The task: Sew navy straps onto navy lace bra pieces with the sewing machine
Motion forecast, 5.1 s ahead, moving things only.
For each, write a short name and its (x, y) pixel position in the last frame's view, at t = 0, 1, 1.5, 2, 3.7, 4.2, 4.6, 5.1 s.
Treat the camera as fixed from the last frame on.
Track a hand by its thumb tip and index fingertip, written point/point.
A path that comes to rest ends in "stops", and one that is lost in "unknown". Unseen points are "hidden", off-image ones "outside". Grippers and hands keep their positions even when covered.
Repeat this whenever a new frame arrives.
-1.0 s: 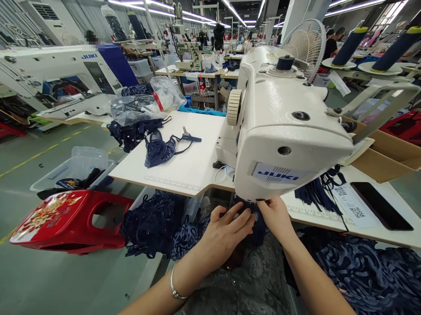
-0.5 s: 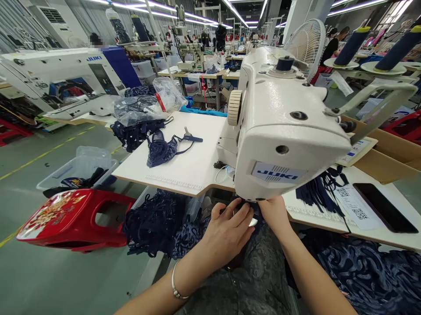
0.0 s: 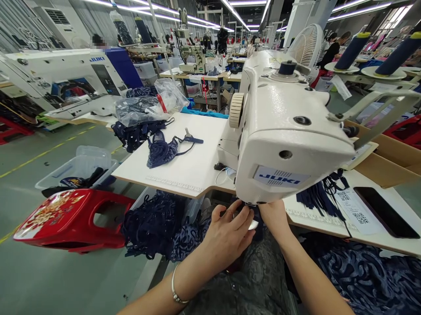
navy lace bra piece with strap: (257, 222) (255, 222) (254, 217) (254, 216) (295, 270) (362, 297) (380, 301) (380, 301)
left hand: (252, 228)/(255, 214) (252, 229)/(254, 213) (253, 229)/(254, 213) (252, 228)/(253, 212) (243, 235)/(251, 230) (234, 212)/(256, 222) (234, 214)/(244, 213) (245, 219)/(242, 216)
right hand: (255, 192)/(253, 182) (256, 192)/(250, 184) (258, 192)/(250, 183) (255, 192)/(250, 184) (302, 242)/(308, 257) (376, 267)/(380, 268) unknown

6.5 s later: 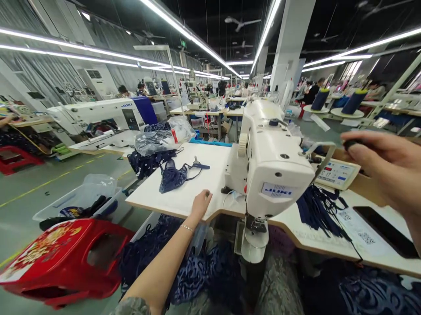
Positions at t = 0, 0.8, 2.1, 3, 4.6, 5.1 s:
empty dark metal bobbin: (352, 144) hidden hidden hidden (272, 121) (274, 121)
right hand: (354, 150)/(346, 134) (277, 115)/(268, 115) (292, 119)/(286, 125) (249, 90)/(253, 103) (274, 113)/(275, 120) (272, 116)/(280, 120)

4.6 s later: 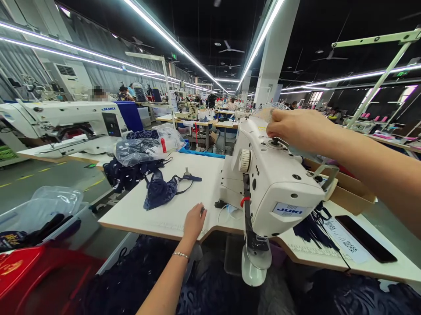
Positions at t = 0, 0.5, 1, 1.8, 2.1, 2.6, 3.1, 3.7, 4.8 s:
metal bobbin case: hidden hidden hidden hidden hidden hidden (286, 295) (278, 286) outside
right hand: (278, 134)/(278, 140) (276, 135)/(283, 140) (278, 132)/(283, 141) (307, 133)/(304, 147) (356, 214)/(347, 223) (305, 256)/(289, 257) (299, 289)/(301, 304) (302, 295)/outside (354, 264)/(338, 247)

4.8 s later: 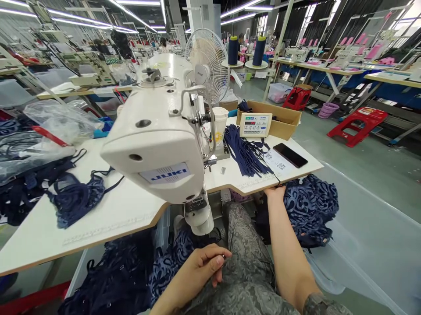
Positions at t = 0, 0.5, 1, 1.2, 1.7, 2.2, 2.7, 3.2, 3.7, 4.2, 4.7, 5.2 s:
metal bobbin case: (223, 257) (221, 250) (222, 245) (222, 245) (226, 246) (216, 240) (216, 241) (214, 241) (215, 242) (216, 241) stops
orange thread snips: hidden (267, 194) (247, 227) (237, 218) (230, 216) (232, 184) stops
left hand: (225, 257)/(232, 260) (222, 250)/(231, 246) (219, 239)/(225, 222) (218, 238)/(222, 218) (222, 238)/(225, 219) (212, 237)/(218, 224) (214, 239)/(214, 237) (208, 236)/(215, 238) (209, 235)/(216, 238) (211, 236)/(218, 239) (212, 237)/(219, 239) (214, 239)/(219, 240)
right hand: (283, 179)/(273, 172) (265, 192)/(265, 191) (249, 223)/(243, 218) (236, 228)/(238, 220) (229, 219)/(231, 214) (225, 210)/(226, 211) (218, 232)/(221, 239) (219, 238)/(226, 247) (220, 239)/(226, 250) (221, 239)/(228, 248) (221, 238)/(227, 248) (222, 236)/(223, 240)

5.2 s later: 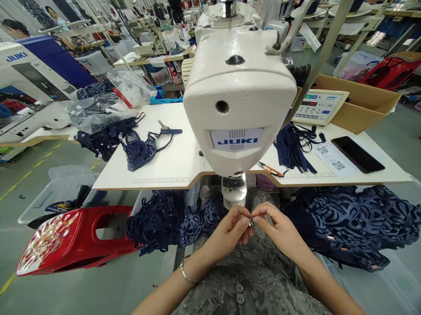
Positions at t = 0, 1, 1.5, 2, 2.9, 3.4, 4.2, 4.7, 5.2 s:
navy lace bra piece with strap: (341, 226) (338, 223) (337, 224) (290, 217) hidden hidden (237, 226) stops
left hand: (248, 217)/(251, 219) (227, 191)/(228, 197) (226, 185)/(220, 178) unknown
right hand: (255, 217)/(255, 221) (366, 202)/(365, 203) (369, 214)/(366, 219) (310, 218)/(318, 228) unknown

